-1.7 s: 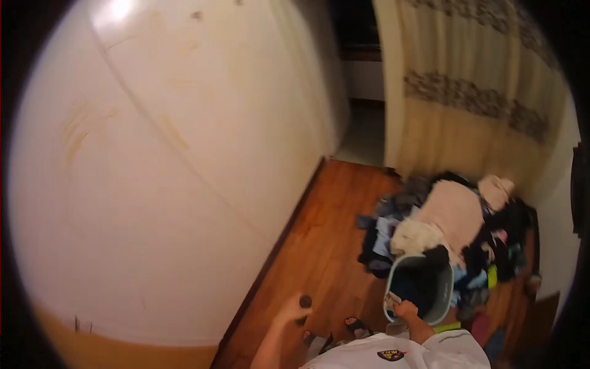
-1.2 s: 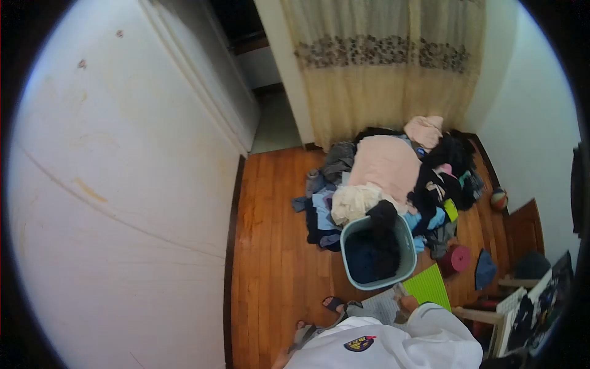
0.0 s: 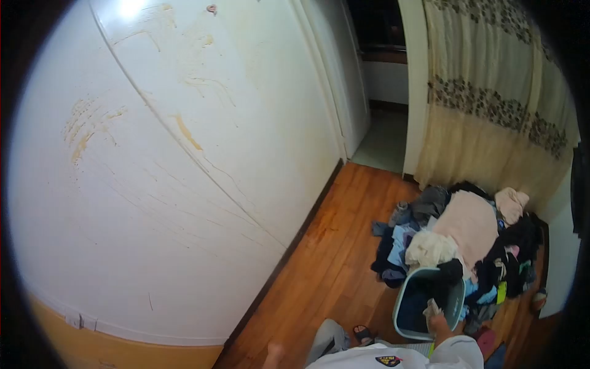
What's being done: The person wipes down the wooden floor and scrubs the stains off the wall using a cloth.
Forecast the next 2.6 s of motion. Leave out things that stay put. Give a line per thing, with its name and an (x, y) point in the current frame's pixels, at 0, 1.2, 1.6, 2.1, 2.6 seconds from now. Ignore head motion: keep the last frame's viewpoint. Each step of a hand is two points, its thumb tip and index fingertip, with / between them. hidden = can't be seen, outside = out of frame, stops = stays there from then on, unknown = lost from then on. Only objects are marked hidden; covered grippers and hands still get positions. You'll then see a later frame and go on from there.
grey-beige cleaning cloth: (431, 311) (354, 182) (361, 191) (347, 218) (345, 193)
left hand: (282, 342)/(282, 341) (308, 228)/(308, 230) (319, 236)/(321, 238) (322, 221)/(319, 221) (324, 221)/(319, 221)
right hand: (429, 314)/(433, 310) (357, 180)/(361, 180) (361, 191)/(365, 190) (346, 225)/(344, 223) (343, 198)/(341, 193)

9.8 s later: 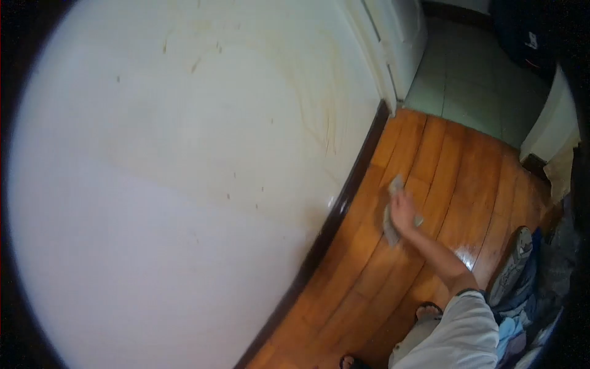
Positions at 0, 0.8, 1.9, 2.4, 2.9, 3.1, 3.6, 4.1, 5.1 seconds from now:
grey-beige cleaning cloth: (396, 211) (330, 284) (307, 283) (330, 237) (272, 330) (275, 326) (305, 279) (266, 330) (270, 336)
left hand: outside/(312, 365) (320, 365)/(317, 355) (327, 364)/(325, 359) (325, 367)/(324, 358) outside outside outside outside outside
right hand: (393, 197)/(395, 189) (327, 282)/(319, 280) (300, 292)/(294, 284) (323, 240)/(319, 231) (260, 340)/(263, 337) (266, 336)/(265, 333) (306, 284)/(296, 279) (268, 338)/(261, 336) (269, 337)/(259, 333)

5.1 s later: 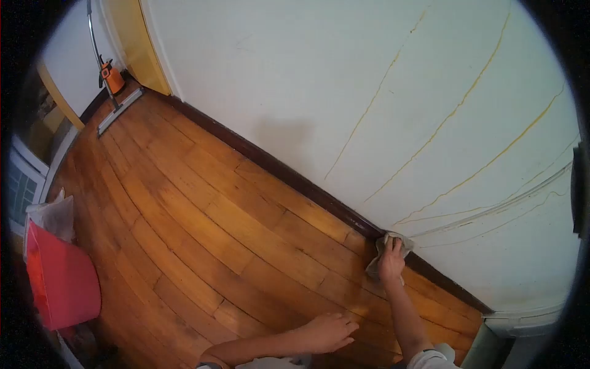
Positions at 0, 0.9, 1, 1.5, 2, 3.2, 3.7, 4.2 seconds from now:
grey-beige cleaning cloth: (389, 253) (375, 231) (356, 237) (405, 275) (392, 293) (337, 279) (436, 338) (365, 312)
left hand: (351, 341)/(355, 326) (374, 349)/(377, 337) (372, 353)/(377, 341) (383, 348)/(388, 338) (380, 344)/(382, 335) (377, 340)/(382, 331) (369, 340)/(377, 331) (372, 345)/(371, 339)
right hand: (384, 249)/(388, 235) (364, 238)/(372, 222) (355, 226)/(360, 213) (407, 274)/(413, 262) (375, 294)/(386, 285) (320, 297)/(328, 280) (433, 326)/(442, 326) (342, 326)/(358, 310)

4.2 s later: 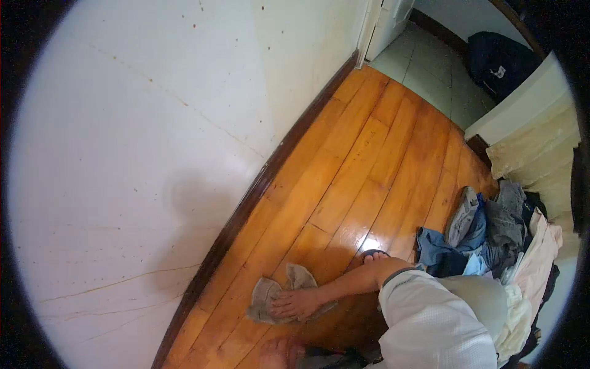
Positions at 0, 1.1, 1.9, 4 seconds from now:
grey-beige cleaning cloth: (286, 295) (329, 108) (325, 118) (359, 101)
left hand: (296, 351)/(292, 344) (308, 322)/(297, 301) (305, 335)/(297, 317) (296, 338)/(282, 323)
right hand: (298, 321)/(275, 315) (312, 114)/(315, 105) (308, 123)/(307, 119) (378, 86)/(364, 82)

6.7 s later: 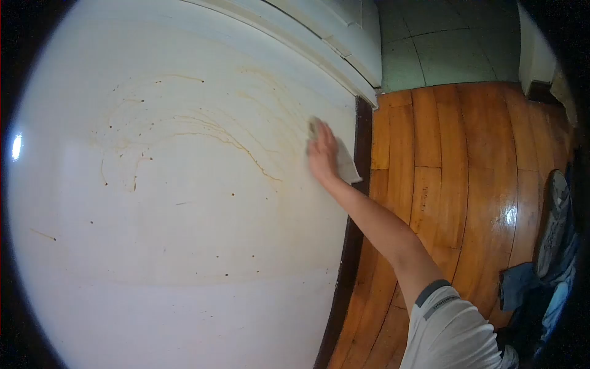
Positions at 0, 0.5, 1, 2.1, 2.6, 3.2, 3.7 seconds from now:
grey-beige cleaning cloth: hidden hidden (332, 184) outside outside outside outside

